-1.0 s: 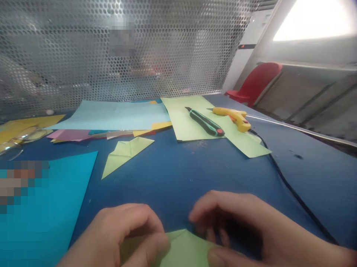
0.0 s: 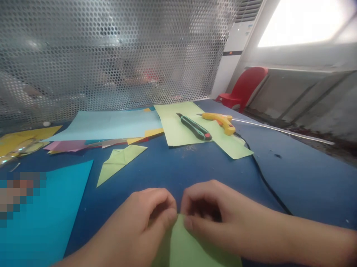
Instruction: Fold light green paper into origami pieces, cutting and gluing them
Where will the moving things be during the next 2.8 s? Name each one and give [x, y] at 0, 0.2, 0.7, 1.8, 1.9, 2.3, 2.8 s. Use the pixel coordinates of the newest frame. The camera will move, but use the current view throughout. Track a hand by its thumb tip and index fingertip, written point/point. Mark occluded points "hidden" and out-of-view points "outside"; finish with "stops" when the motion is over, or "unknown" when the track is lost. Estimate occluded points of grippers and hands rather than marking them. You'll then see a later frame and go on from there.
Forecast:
light green origami paper: [187, 245] [185, 243] [185, 237] [178, 238] [181, 238] [180, 232] [181, 233]
left hand: [178, 208]/[171, 222] [181, 214]/[169, 225] [176, 217]/[172, 224] [170, 217]/[171, 230] [171, 219]/[172, 228] [169, 216]/[162, 221] [158, 230]/[162, 224]
right hand: [186, 223]/[192, 232] [181, 217]/[189, 228] [184, 220]/[186, 221] [178, 224]/[182, 227] [179, 224]/[182, 226] [184, 222]/[180, 215] [191, 219]/[180, 220]

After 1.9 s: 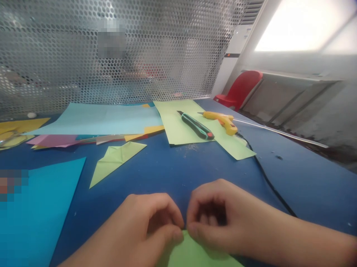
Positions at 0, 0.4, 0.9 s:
left hand: [180, 229]/[181, 240] [177, 226]/[169, 232] [165, 243]/[169, 236]
right hand: [189, 236]/[192, 237] [196, 233]/[190, 224] [203, 229]/[190, 231]

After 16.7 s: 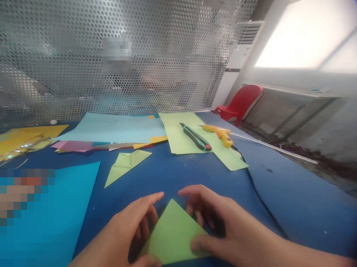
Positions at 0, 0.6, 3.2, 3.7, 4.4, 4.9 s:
light green origami paper: [173, 235] [175, 231] [167, 219] [172, 217] [168, 221] [168, 221]
left hand: [145, 252]/[165, 197] [126, 217]/[160, 207] [155, 245]/[182, 216] unknown
right hand: [202, 241]/[176, 201] [198, 214]/[179, 212] [183, 208]/[180, 211] [201, 205]/[192, 205] [181, 231]/[179, 226] [181, 230]/[182, 227]

